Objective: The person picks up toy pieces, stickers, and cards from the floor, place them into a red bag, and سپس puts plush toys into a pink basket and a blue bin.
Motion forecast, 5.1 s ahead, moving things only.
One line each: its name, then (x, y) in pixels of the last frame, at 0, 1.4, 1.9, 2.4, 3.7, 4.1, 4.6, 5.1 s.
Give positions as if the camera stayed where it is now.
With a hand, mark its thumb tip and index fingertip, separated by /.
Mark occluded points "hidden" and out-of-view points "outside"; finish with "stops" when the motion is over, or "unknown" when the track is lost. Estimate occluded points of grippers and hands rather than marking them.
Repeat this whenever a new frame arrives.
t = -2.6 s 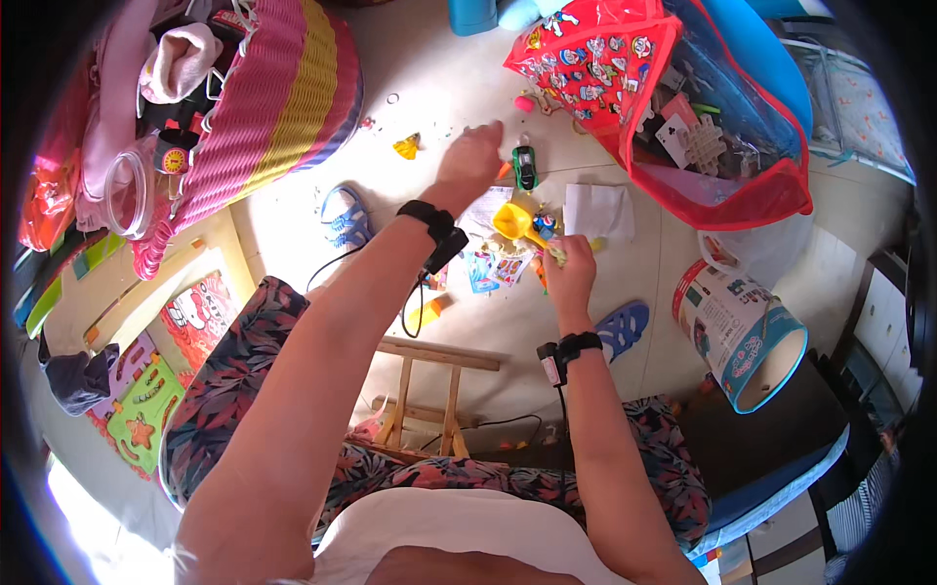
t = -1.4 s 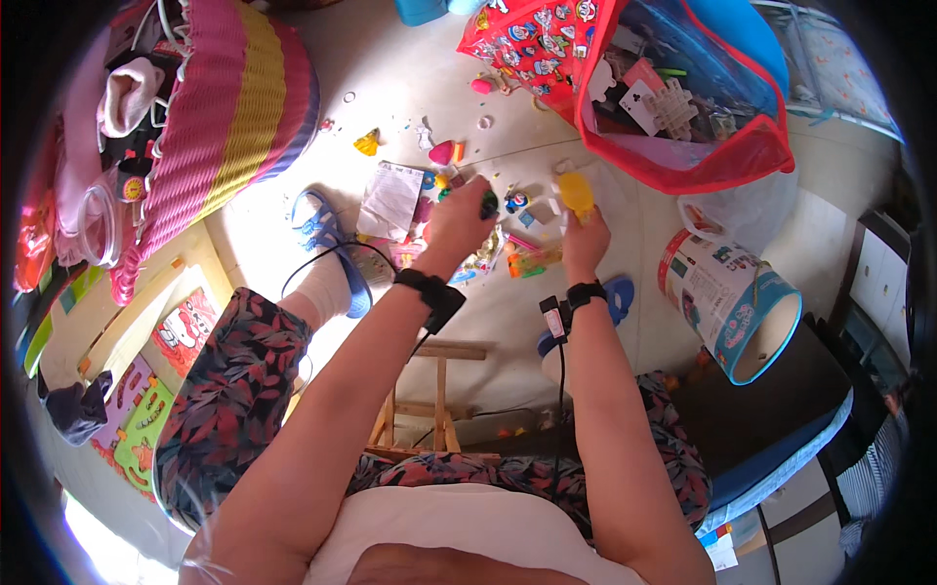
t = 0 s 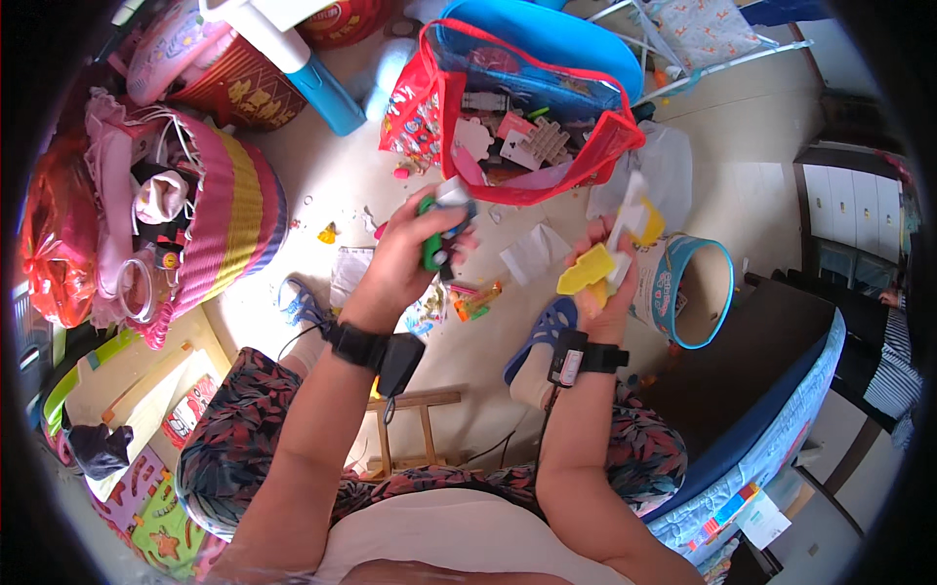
pink teardrop toy piece: (382, 230) (377, 238) (344, 225) stops
small round pink toy: (401, 173) (402, 180) (494, 271) hidden hidden hidden hidden hidden
purple snowflake disc: hidden hidden hidden hidden (385, 286) (426, 261) (397, 187) hidden
left hand: (456, 205)/(458, 195) (389, 241)/(378, 235) (413, 260)/(410, 252) (396, 266)/(384, 262) (364, 273)/(354, 273) (363, 274)/(357, 272) (384, 223)/(378, 237) (265, 195)/(275, 202)
right hand: (626, 234)/(608, 228) (404, 178)/(406, 172) (478, 270)/(484, 265) (463, 279)/(468, 275) (382, 288)/(392, 284) (423, 256)/(426, 264) (395, 179)/(403, 164) outside

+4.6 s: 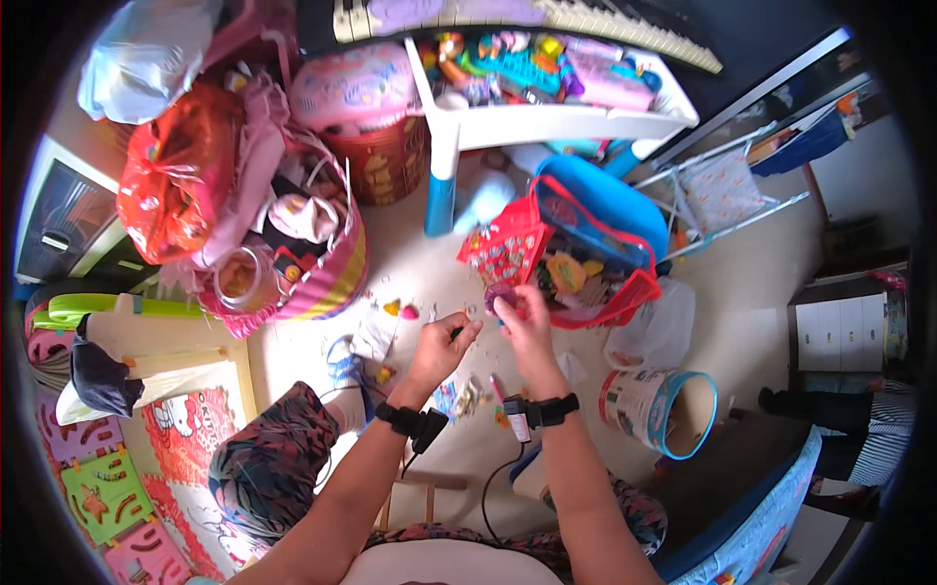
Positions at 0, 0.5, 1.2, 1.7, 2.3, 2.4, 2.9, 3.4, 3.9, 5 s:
short pink tube: (496, 386) (496, 386) (496, 386) (496, 386) (496, 386) (496, 386) (496, 386) (504, 385) (522, 402) (499, 427)
orange wrapper: (502, 403) (502, 403) (502, 403) (514, 404) (566, 393) (564, 399) (588, 374) stops
small multicolored toy: hidden hidden (381, 377) (412, 356) (471, 316) (521, 283) hidden hidden hidden hidden
crumpled yellowish wrapper: (468, 395) (468, 395) (468, 395) (468, 395) (468, 395) (468, 395) (468, 395) (468, 395) (486, 413) (487, 407)
left hand: (478, 323)/(467, 331) (392, 265)/(393, 274) (424, 384)/(411, 380) (384, 369)/(377, 367) (477, 312)/(468, 301) (529, 289)/(522, 277) (565, 272)/(560, 249) (443, 402)/(438, 398) (475, 422)/(476, 403) (442, 387)/(429, 371)
right hand: (501, 294)/(506, 284) (581, 113)/(578, 111) (477, 426)/(482, 423) (510, 411)/(523, 417) (573, 380)/(572, 384) (568, 387)/(568, 392) (611, 282)/(607, 283) (504, 387)/(509, 383) (510, 401)/(513, 402) (485, 421)/(498, 421)

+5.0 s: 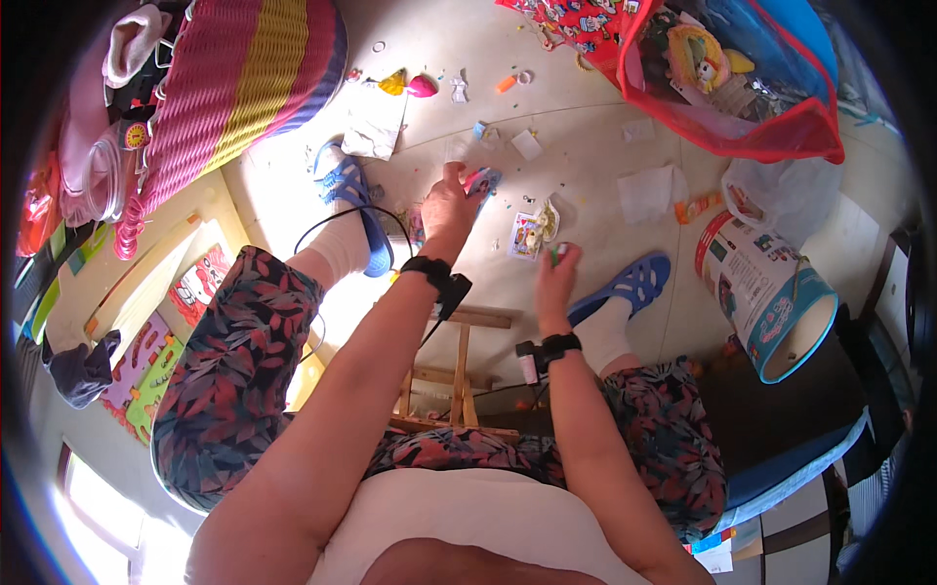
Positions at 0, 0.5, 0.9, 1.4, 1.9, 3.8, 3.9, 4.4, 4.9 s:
blue picture card: (480, 183) (444, 185) (462, 195) (504, 97) hidden (486, 246) (529, 253) (563, 243) (570, 231)
face playing card: (527, 237) (559, 227) (556, 226) stops
orange toy bottle: (416, 278) (416, 278) (416, 278) (416, 278) (416, 278) (395, 230) (394, 229) (525, 124) (525, 124)
pink teardrop toy piece: (422, 86) (422, 86) (422, 86) (422, 86) (422, 86) (422, 86) (422, 86) (422, 86) (464, 74)
green triangle toy piece: hidden hidden (537, 197) (633, 162) (661, 161) hidden hidden hidden hidden
red snowflake disc: hidden (457, 172) (483, 169) (567, 114) hidden hidden hidden hidden hidden
crumpled yellowish wrapper: (548, 221) (591, 219) (370, 261) (370, 261) (370, 261) (370, 261) (370, 261) (370, 261) hidden
left hand: (482, 190)/(462, 167) (439, 172)/(437, 182) (455, 171)/(458, 173) (545, 115)/(537, 75) unknown
right hand: (543, 241)/(560, 242) (536, 231)/(571, 231) (510, 179)/(509, 178) (579, 132)/(581, 120) (689, 89)/(642, 113) (532, 239)/(530, 235) (546, 242)/(544, 237) (552, 226)/(550, 224) (557, 209)/(556, 207)

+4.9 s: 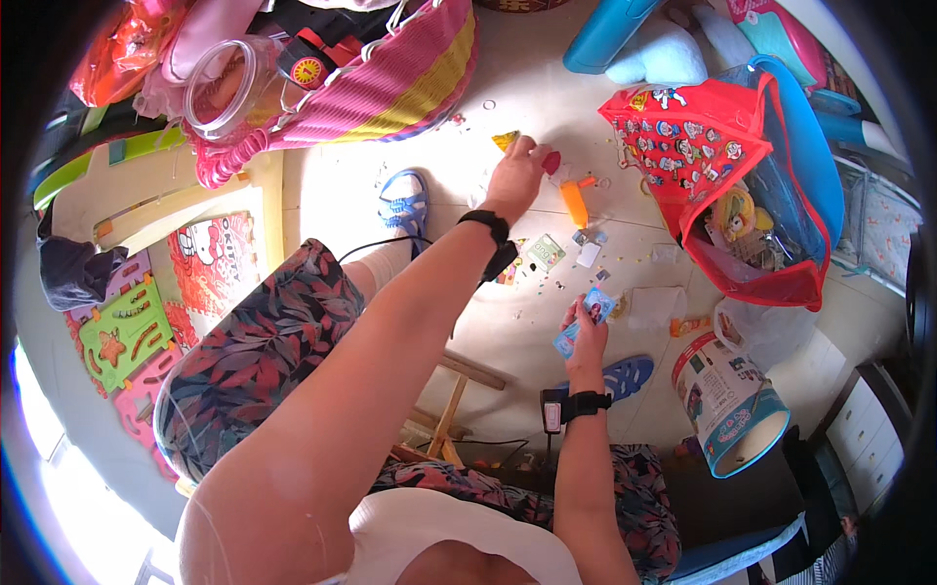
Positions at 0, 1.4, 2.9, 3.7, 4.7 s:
blue picture card: (586, 320) (604, 304) (637, 304) (629, 273) (735, 226)
pink teardrop toy piece: (550, 162) (576, 187) stops
left hand: (540, 165)/(546, 151) (486, 104)/(480, 104) (508, 106)/(507, 101) (558, 217)/(570, 215) (597, 161)/(597, 162)
right hand: (579, 299)/(578, 297) (603, 284)/(602, 280) (627, 277)/(627, 270) (616, 248)/(621, 248) (726, 208)/(736, 200)

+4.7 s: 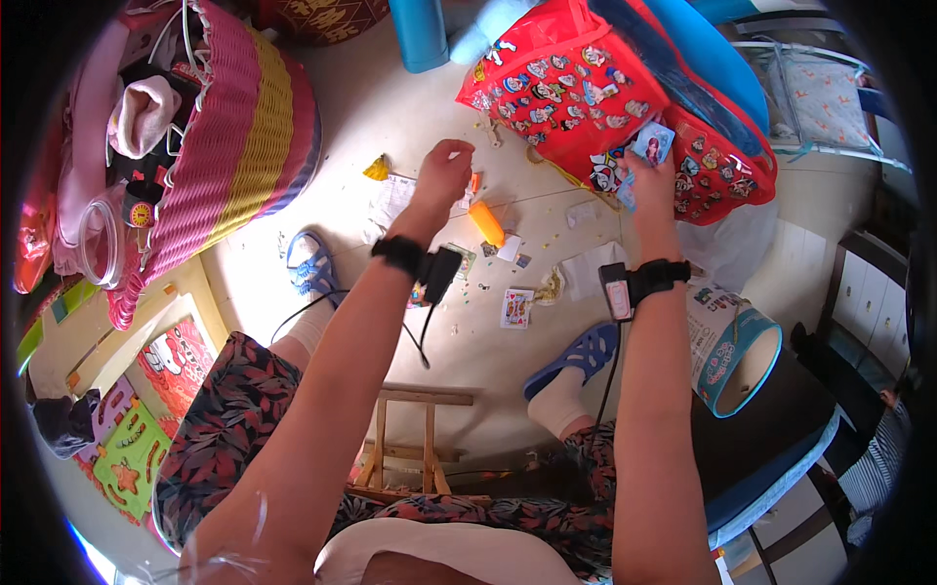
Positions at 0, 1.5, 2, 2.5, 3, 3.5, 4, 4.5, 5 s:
red cartoon-print bag: (615, 110) (628, 120) (628, 120) (624, 132) (631, 142) (657, 192) stops
blue picture card: (646, 158) (589, 226) (618, 244) (768, 166) hidden hidden hidden hidden hidden
face playing card: (517, 307) (517, 307) (517, 307) (517, 307) (517, 307) (517, 307) (517, 307) (517, 307) (496, 311)
orange toy bottle: (486, 224) (486, 224) (486, 224) (486, 224) (486, 224) (492, 230) (530, 316) (544, 345) (546, 337)
left hand: (470, 151)/(473, 151) (507, 174)/(490, 170) (542, 214)/(545, 197) (557, 172)/(554, 151) (626, 117)/(610, 79) (472, 226)/(485, 212) (510, 303)/(505, 290) (461, 257)/(459, 260) (492, 304)/(490, 293)
right hand: (628, 143)/(636, 130) (568, 212)/(590, 222) (600, 224)/(604, 228) (771, 134)/(765, 123) (699, 159)/(682, 152) (647, 276)/(640, 270) (522, 294)/(526, 290) (557, 306)/(558, 313) (554, 292)/(560, 301)

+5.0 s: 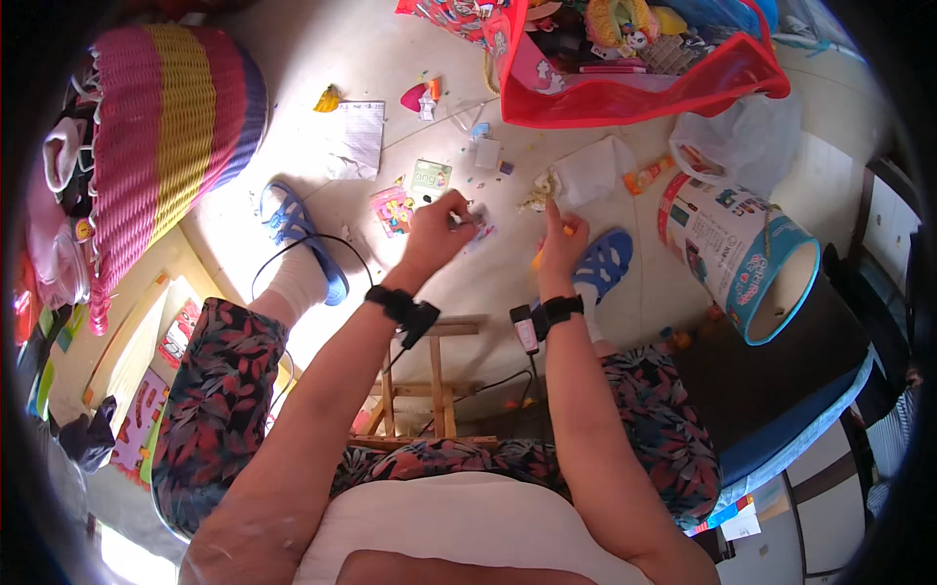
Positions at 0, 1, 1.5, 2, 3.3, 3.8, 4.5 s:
face playing card: (476, 228) (409, 198) (454, 176) (415, 254) (594, 157) outside (572, 62)
orange toy bottle: (545, 252) (489, 258) (529, 260) (579, 372) (542, 178) (584, 110) (629, 39)
pale green card: (430, 177) (433, 189) (503, 199) (587, 372) hidden hidden hidden
left hand: (473, 221)/(469, 210) (409, 185)/(411, 190) (444, 161)/(429, 154) (384, 321)/(388, 218) (706, 240)/(686, 180) outside (371, 218)/(368, 204)
right hand: (548, 201)/(556, 211) (466, 211)/(467, 214) (498, 208)/(493, 197) (594, 446)/(538, 384) (700, 76)/(658, 33) unknown

